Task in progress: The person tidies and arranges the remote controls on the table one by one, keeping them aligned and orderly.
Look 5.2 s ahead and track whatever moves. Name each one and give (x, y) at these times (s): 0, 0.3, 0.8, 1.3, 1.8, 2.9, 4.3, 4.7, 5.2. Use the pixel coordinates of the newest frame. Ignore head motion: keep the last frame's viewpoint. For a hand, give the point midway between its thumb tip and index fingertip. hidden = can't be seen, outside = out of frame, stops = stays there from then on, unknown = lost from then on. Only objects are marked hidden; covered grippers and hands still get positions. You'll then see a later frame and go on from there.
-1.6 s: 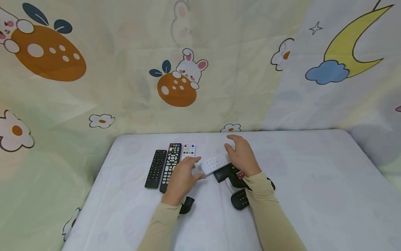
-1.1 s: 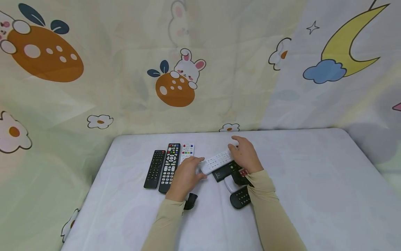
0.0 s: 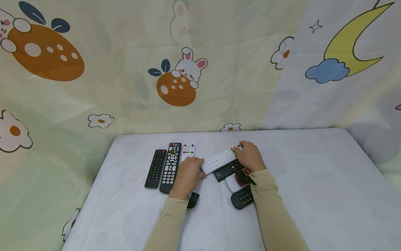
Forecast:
white remote control: (221, 160) (221, 160) (220, 159) (218, 158) (216, 159) (209, 162) (203, 163) stops
left hand: (206, 170) (206, 170) (205, 169) (204, 168) (202, 170) (202, 175) (200, 177) (201, 179) (204, 180)
right hand: (240, 145) (241, 144) (239, 143) (237, 142) (234, 141) (221, 137) (205, 137) (204, 138) (203, 139)

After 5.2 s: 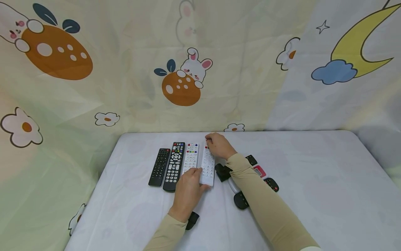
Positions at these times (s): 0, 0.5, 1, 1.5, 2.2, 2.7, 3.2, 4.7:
slim black remote control: (224, 175) (224, 175) (224, 175) (224, 175) (224, 175) (224, 175) (224, 175) (234, 167)
left hand: (207, 180) (208, 181) (207, 182) (206, 183) (207, 182) (210, 179) (214, 177) (222, 175)
right hand: (207, 139) (205, 141) (205, 142) (204, 143) (206, 142) (216, 142) (230, 143) (249, 151)

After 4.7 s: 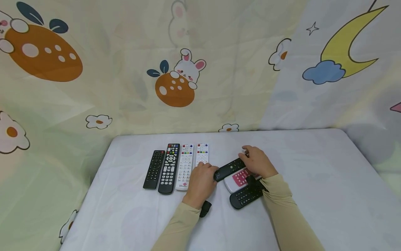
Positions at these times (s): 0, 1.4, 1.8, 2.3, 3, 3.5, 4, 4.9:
slim black remote control: (231, 168) (229, 167) (228, 166) (226, 165) (222, 164) (219, 164) stops
right hand: (243, 151) (243, 152) (241, 150) (237, 148) (229, 145) (225, 143) (221, 142) (216, 144)

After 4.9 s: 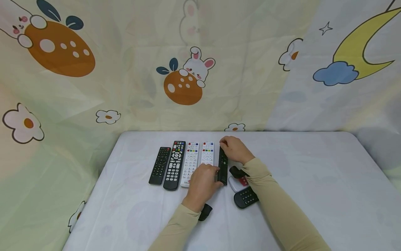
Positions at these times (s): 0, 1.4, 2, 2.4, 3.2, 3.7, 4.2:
left hand: (222, 179) (223, 178) (222, 178) (224, 177) (233, 176) (234, 179) (236, 180)
right hand: (222, 143) (218, 144) (220, 143) (229, 141) (248, 147) (259, 153) (262, 158)

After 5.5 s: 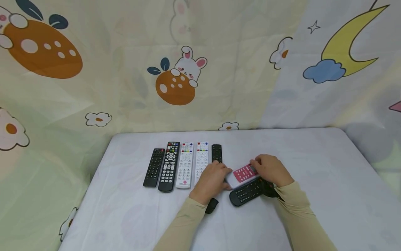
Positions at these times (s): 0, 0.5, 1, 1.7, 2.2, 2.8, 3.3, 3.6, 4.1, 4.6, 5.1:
pink and white remote control: (243, 175) (244, 172) (242, 167) (241, 163) (239, 161) (238, 159) (237, 160) (236, 161) stops
left hand: (233, 181) (233, 179) (233, 177) (235, 177) (235, 174) (235, 173) (235, 173) (234, 174) stops
right hand: (255, 163) (257, 157) (258, 152) (252, 146) (246, 143) (241, 140) (237, 141) (235, 141) (233, 142) stops

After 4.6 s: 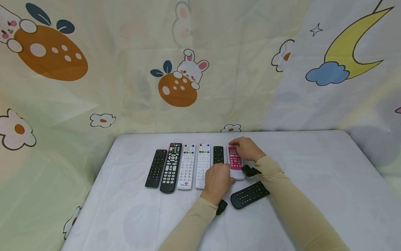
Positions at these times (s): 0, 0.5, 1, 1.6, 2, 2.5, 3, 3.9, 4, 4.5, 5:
left hand: (234, 177) (233, 178) (233, 175) (232, 176) (231, 176) (235, 185) (237, 193) (236, 203) stops
right hand: (234, 145) (233, 145) (236, 144) (250, 148) (258, 154) (266, 165) (270, 175) (274, 182) (274, 183) (274, 184) (273, 180)

